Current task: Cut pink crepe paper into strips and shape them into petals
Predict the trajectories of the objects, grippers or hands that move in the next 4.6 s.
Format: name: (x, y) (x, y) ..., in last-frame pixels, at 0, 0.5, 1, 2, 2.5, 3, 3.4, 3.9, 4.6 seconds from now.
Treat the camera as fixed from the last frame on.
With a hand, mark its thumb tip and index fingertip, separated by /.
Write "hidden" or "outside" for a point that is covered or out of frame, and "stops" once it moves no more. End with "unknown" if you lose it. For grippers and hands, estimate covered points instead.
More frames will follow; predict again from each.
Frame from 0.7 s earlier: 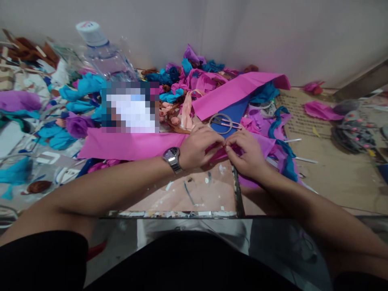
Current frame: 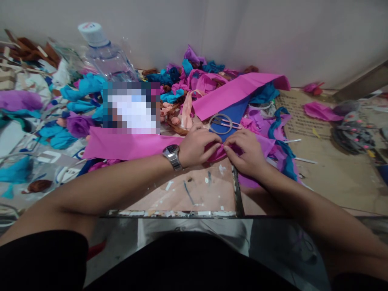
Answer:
left hand: (221, 145)/(221, 145) (218, 144)/(217, 145) (217, 147)/(217, 148) (213, 148)/(213, 152) (217, 147)/(213, 153) (220, 145)/(214, 152) (220, 147)/(217, 151) (220, 147)/(218, 149) (222, 148)/(220, 148)

